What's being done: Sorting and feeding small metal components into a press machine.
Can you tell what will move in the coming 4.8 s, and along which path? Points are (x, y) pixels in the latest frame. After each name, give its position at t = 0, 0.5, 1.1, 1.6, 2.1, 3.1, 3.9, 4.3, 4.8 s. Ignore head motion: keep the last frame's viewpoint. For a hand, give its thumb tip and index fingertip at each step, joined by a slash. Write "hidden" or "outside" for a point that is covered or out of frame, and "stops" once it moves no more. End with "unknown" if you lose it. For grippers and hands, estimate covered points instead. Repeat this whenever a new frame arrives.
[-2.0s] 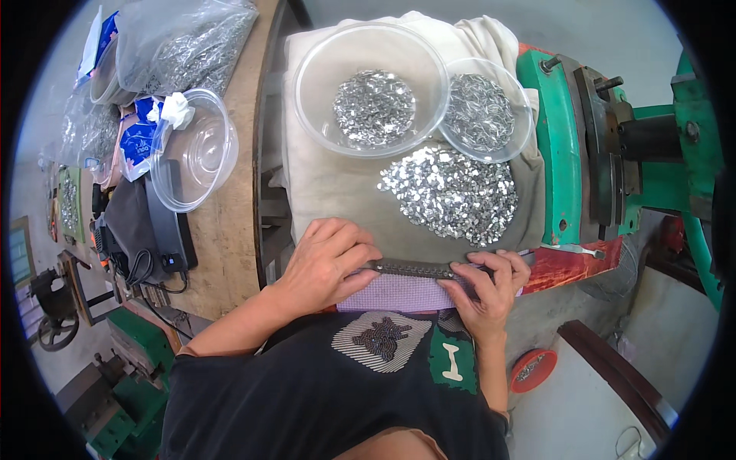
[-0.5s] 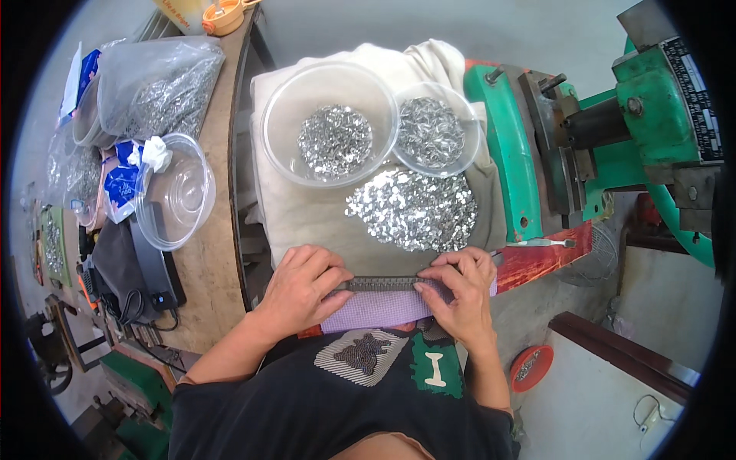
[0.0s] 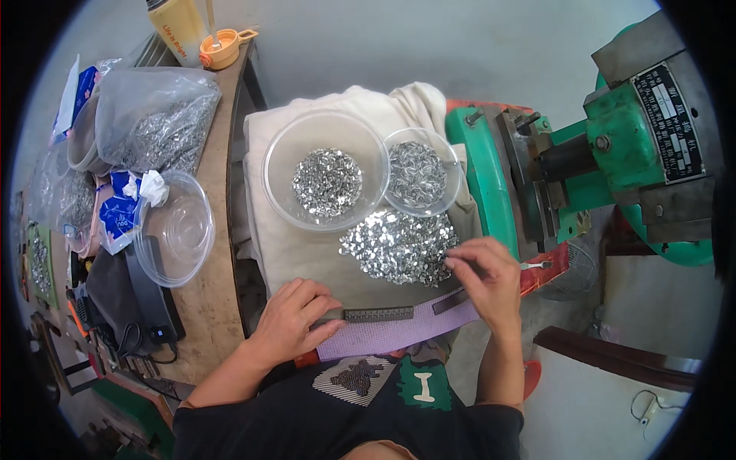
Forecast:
pinch of small metal pins: hidden hidden hidden (427, 179) (427, 175) (427, 166) (432, 154) (428, 154) (437, 149)
left hand: (338, 327)/(333, 308) (335, 329)/(333, 310) (335, 329)/(334, 307) (333, 328)/(333, 306) (320, 323)/(319, 305) (393, 200)/(393, 188) (422, 154)/(419, 152) (413, 155)/(409, 155) (432, 149)/(429, 149)
right hand: (448, 265)/(451, 255) (445, 190)/(446, 177) (440, 183)/(442, 179) (433, 186)/(435, 179) (411, 179)/(413, 176) (424, 166)/(423, 164) (438, 151)/(427, 153) (439, 152)/(422, 153) (445, 146)/(428, 150)

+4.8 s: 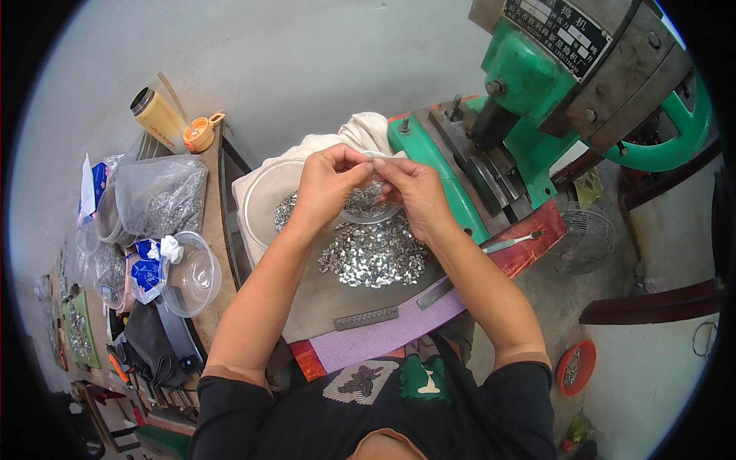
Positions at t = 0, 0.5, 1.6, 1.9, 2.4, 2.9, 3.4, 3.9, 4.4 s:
slotted dark metal jig bar: (367, 317) (367, 317) (367, 317) (367, 317) (367, 317) (361, 322) (361, 322) (351, 324) (349, 326)
pinch of small metal pins: (374, 163) (373, 168) (376, 172) (382, 184) (358, 301) (360, 305) (364, 307) (349, 320) (344, 326)
left hand: (370, 165)/(368, 166) (370, 173)/(369, 173) (368, 185)/(361, 183) (360, 198)/(356, 193) (325, 322)/(325, 310) (343, 340)/(339, 324) (344, 341)/(332, 325) stops
right hand: (377, 158)/(369, 167) (376, 163)/(371, 168) (379, 168)/(378, 181) (379, 182)/(381, 190) (362, 302)/(368, 298) (364, 308)/(366, 301) (367, 308)/(370, 301) (352, 321)/(355, 316) (349, 325)/(351, 316)

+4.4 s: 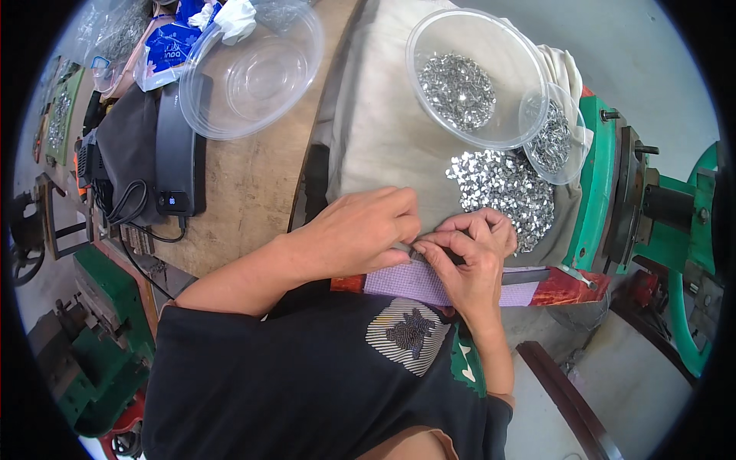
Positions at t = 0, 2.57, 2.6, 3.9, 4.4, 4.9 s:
pinch of small metal pins: (414, 245) (425, 242) (424, 242) (428, 248) (433, 248) (435, 249)
right hand: (421, 248)/(429, 239) (426, 249)/(435, 241) (426, 249)/(435, 240) (432, 255)/(441, 244) (435, 256)/(445, 246) (441, 256)/(450, 247)

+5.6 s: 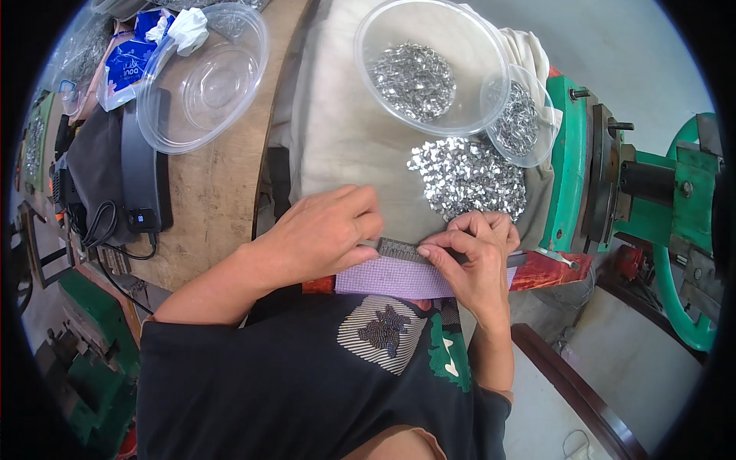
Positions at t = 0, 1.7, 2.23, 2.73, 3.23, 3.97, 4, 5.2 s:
pinch of small metal pins: (417, 247) (438, 250) (440, 251) (450, 254) (445, 255) hidden hidden hidden
right hand: (423, 255)/(432, 244) (439, 258)/(447, 249) (445, 259)/(451, 250) (453, 261)/(459, 253) (446, 262)/(453, 251) (400, 254)/(406, 234) (399, 254)/(405, 234) (437, 265)/(442, 260)

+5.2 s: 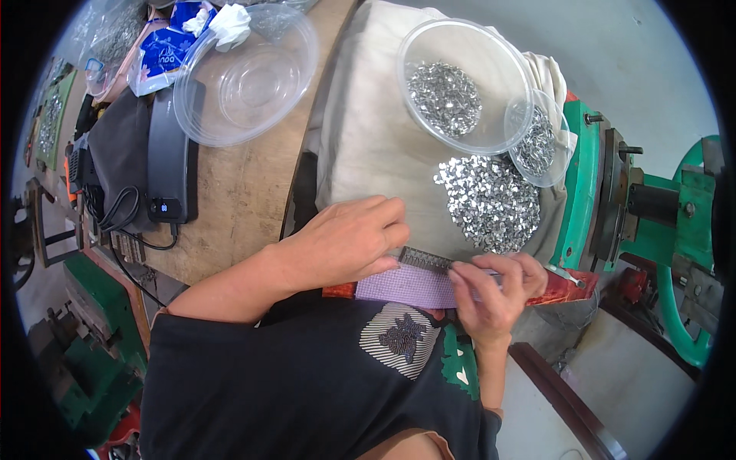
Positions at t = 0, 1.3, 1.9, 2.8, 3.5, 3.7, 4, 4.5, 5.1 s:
slotted dark metal jig bar: (432, 262) (431, 267) (434, 268) (429, 262) (424, 256) (425, 256) (436, 260) (427, 275) (446, 274)
flat smooth metal cover strip: hidden (502, 278) (504, 280) (482, 283) (427, 264) (427, 264) (438, 269) (432, 273) (452, 273)
left hand: (389, 268)/(389, 244) (380, 269)/(385, 254) (383, 269)/(386, 258) (384, 264)/(386, 247) (393, 259)/(383, 249) (394, 261)/(385, 252) (392, 264)/(388, 248) (384, 279)/(393, 257) (401, 269)/(414, 255)
right hand: (453, 276)/(458, 271) (508, 281)/(521, 270) (498, 292)/(517, 277) (480, 294)/(496, 281) (437, 277)/(448, 261) (440, 280)/(451, 264) (458, 283)/(475, 266) (449, 291)/(463, 276) (458, 289)/(474, 277)

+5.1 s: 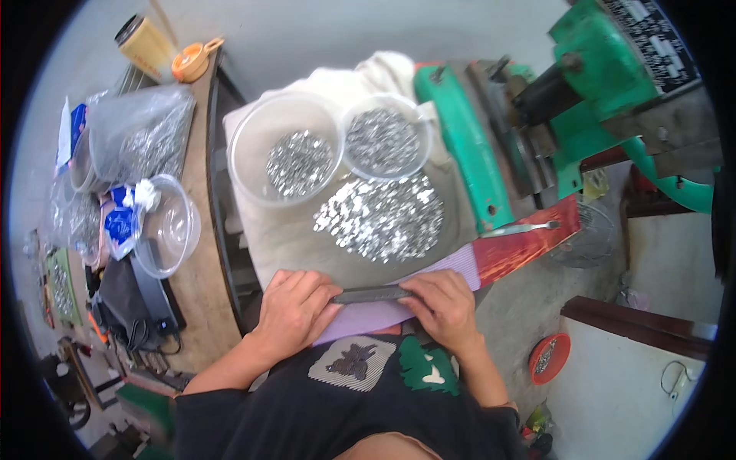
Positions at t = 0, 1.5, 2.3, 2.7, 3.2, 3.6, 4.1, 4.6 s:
slotted dark metal jig bar: (373, 296) (547, 223) (524, 169) (522, 163) (524, 165) (524, 165) (540, 165) (528, 152)
flat smooth metal cover strip: (373, 293) (547, 222) (525, 167) (523, 161) (525, 163) (525, 163) (541, 163) (528, 149)
green press handwheel: (669, 155) (669, 155) (669, 155) (669, 155) (669, 155) hidden (706, 200) (712, 191)
left hand: (335, 308)/(335, 293) (526, 195)/(523, 187) (502, 204)/(532, 179) (498, 202)/(528, 175) (492, 210)/(506, 140) (500, 204)/(495, 132) (526, 204)/(518, 129) (521, 184)/(509, 116)
right hand: (403, 302)/(408, 286) (537, 234)/(549, 223) (531, 152)/(526, 143) (528, 150)/(523, 140) (656, 221)/(667, 214) unknown

